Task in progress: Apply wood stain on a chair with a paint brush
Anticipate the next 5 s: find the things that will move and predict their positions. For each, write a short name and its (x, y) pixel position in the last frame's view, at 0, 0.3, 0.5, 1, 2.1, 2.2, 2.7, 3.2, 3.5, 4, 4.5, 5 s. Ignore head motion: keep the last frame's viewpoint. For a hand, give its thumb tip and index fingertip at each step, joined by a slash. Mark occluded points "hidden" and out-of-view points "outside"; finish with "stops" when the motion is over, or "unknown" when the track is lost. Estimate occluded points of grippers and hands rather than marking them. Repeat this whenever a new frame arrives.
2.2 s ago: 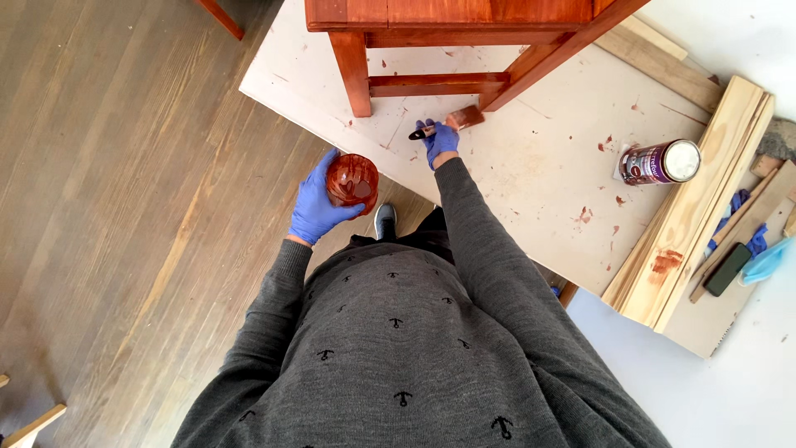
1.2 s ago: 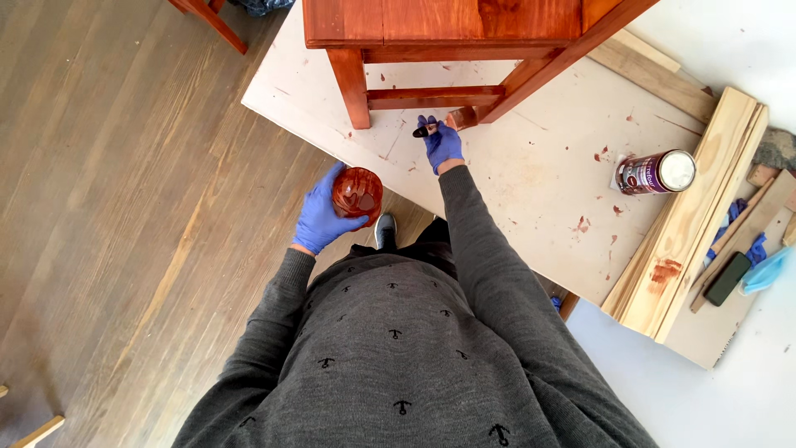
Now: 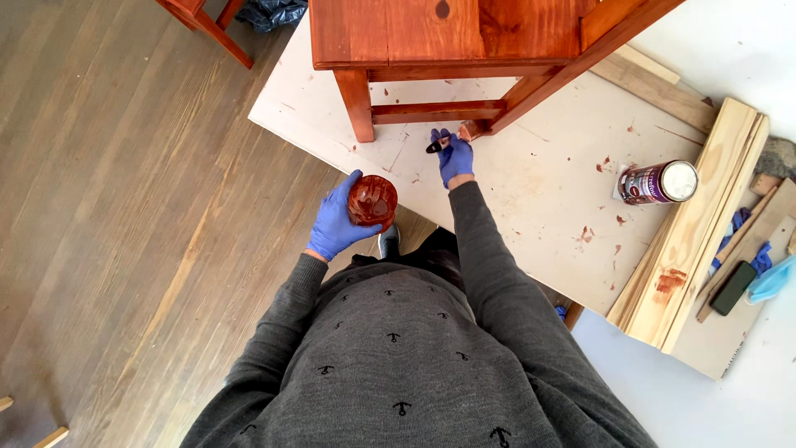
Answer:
paint brush with black-tipped handle: (458, 137) (455, 147) (458, 159) (496, 158) (483, 157) (488, 156) (499, 181) (472, 143) (471, 121) (466, 131) (469, 114) (476, 136)
plastic cup of red-brown stain: (372, 202) (371, 200) (373, 199) (386, 201) (385, 205) (390, 202) (412, 207) (409, 200) (408, 188) (404, 175) (407, 173) (411, 173)
left hand: (383, 228)/(360, 170) (383, 224)/(359, 167) (384, 224)/(361, 168) (393, 228)/(378, 170) (395, 230)/(376, 174) (399, 227)/(381, 171) (418, 235)/(407, 178) (419, 224)/(395, 168) (417, 214)/(399, 155) (399, 202)/(414, 143) (399, 199)/(420, 145) (402, 199)/(426, 143)
right hand: (452, 132)/(449, 130) (452, 141)/(449, 141) (452, 157)/(462, 156) (493, 157)/(495, 154) (479, 164)/(484, 156) (485, 164)/(489, 155) (495, 186)/(501, 181) (470, 138)/(465, 131) (473, 116)/(469, 111) (464, 121)/(467, 121) (465, 103)/(477, 102) (464, 130)/(472, 132)

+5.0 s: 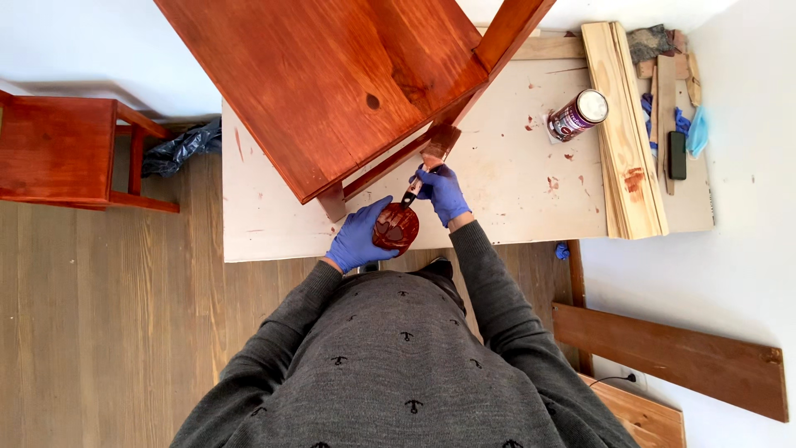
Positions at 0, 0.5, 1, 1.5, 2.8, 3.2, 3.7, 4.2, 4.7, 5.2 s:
paint brush with black-tipped handle: (427, 168) (432, 168) (434, 156) (420, 153) (413, 154) (416, 142) (420, 148) (439, 183) (515, 262) (571, 323)
plastic cup of red-brown stain: (396, 228) (396, 229) (395, 232) (392, 233) (392, 232) (395, 234) (393, 234) (396, 230) (443, 247) (473, 303)
left hand: (401, 253)/(393, 197) (401, 253)/(394, 198) (400, 256)/(393, 201) (398, 255)/(389, 203) (398, 254)/(389, 203) (400, 258)/(394, 204) (398, 257)/(390, 205) (402, 256)/(399, 197) (446, 276)/(437, 215) (480, 329)/(466, 271)
right hand: (415, 169)/(420, 166) (419, 168)/(425, 165) (423, 153)/(428, 149) (416, 150)/(412, 147) (406, 144)/(412, 145) (411, 133)/(414, 136) (410, 144)/(419, 144) (428, 181)/(431, 181) (512, 262)/(518, 252) (582, 324)/(569, 320)

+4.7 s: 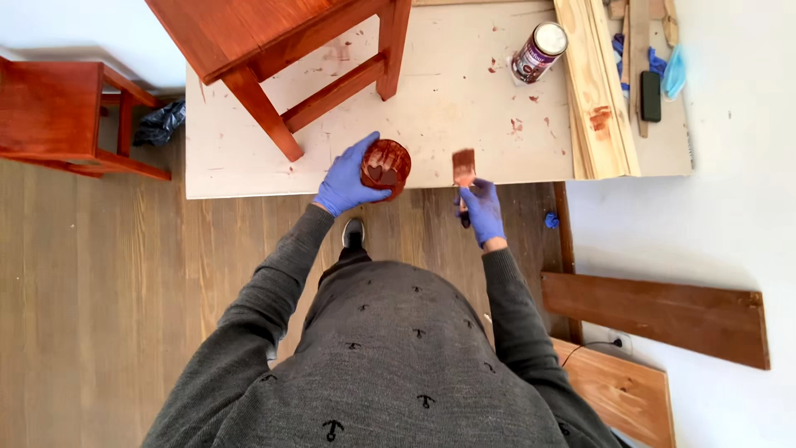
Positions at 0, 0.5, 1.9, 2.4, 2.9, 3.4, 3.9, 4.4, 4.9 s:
paint brush with black-tipped handle: (464, 187) (519, 245) (522, 63) outside outside outside outside outside (447, 53)
plastic cup of red-brown stain: (386, 167) (419, 225) (437, 108) (399, 89) (374, 51) (367, 52) (357, 61) (354, 67) (372, 95)
left hand: (389, 197)/(378, 133) (426, 251)/(411, 193) (457, 131)/(412, 85) (431, 114)/(358, 61) (403, 87)/(338, 2) (392, 93)/(341, 2) (378, 102)/(331, 10) (376, 104)/(328, 22) (394, 124)/(345, 59)
right hand: (459, 185)/(469, 179) (529, 245)/(517, 243) (522, 69)/(517, 64) outside outside (412, 4)/outside outside outside (442, 59)/(441, 59)

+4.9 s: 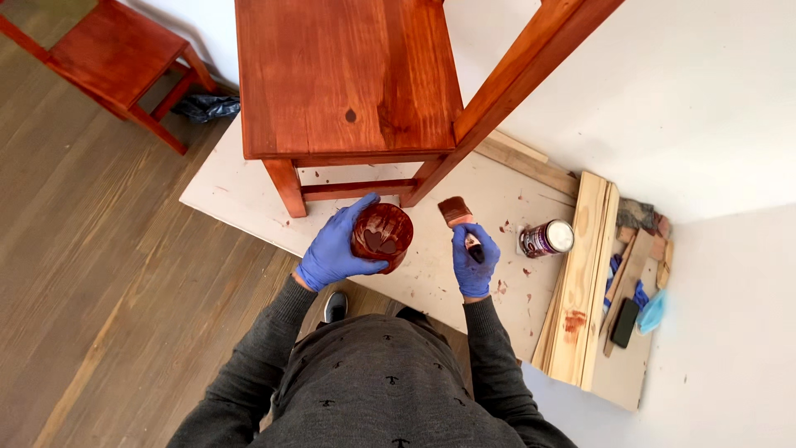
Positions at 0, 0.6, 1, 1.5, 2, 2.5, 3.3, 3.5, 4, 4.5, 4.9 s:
paint brush with black-tipped handle: (464, 227) (719, 121) (479, 199) (547, 146) outside (555, 106) (500, 286) (486, 301) (481, 340) (544, 329) (568, 294)
plastic cup of red-brown stain: (382, 234) (430, 266) (440, 280) (439, 276) (485, 228) (485, 231) (423, 310) (412, 320) (409, 352) (462, 294) (504, 267)
left hand: (387, 267)/(375, 194) (442, 291)/(414, 229) (456, 303)/(420, 247) (456, 301)/(419, 246) (503, 255)/(460, 180) (503, 260)/(465, 182) (442, 334)/(399, 283) (430, 343)/(387, 294) (428, 377)/(392, 325) (470, 317)/(454, 269) (506, 287)/(498, 239)
right hand: (459, 228)/(457, 229) (682, 119)/(676, 126) (473, 205)/(469, 206) (525, 149)/(526, 145) outside (531, 127)/(531, 120) (495, 285)/(488, 276) (483, 309)/(475, 287) (477, 345)/(469, 334) (541, 334)/(546, 323) (556, 302)/(563, 291)

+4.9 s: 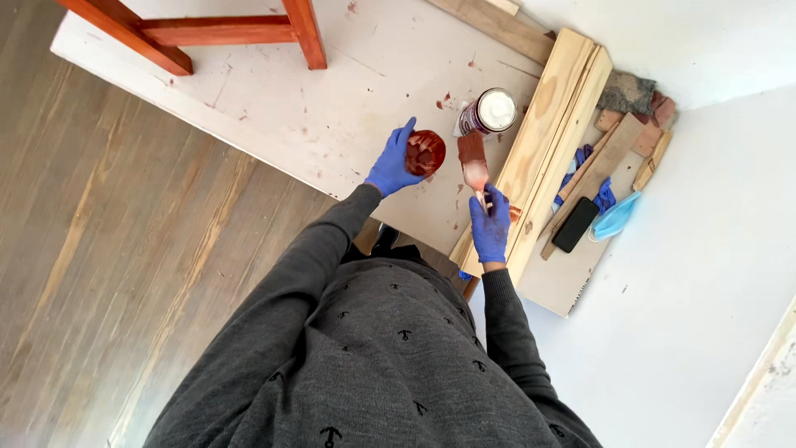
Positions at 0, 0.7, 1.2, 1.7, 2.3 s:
paint brush with black-tipped handle: (479, 185) (444, 155) (437, 158) (443, 162) (436, 163)
left hand: (426, 177)/(417, 116) (432, 181)/(418, 122) (425, 186)/(409, 129) (415, 184)/(385, 134) (335, 169)/(309, 159)
right hand: (471, 196)/(485, 184) (439, 165)/(449, 165) (433, 163)/(447, 159) (442, 173)/(460, 158) (471, 147)/(483, 139)

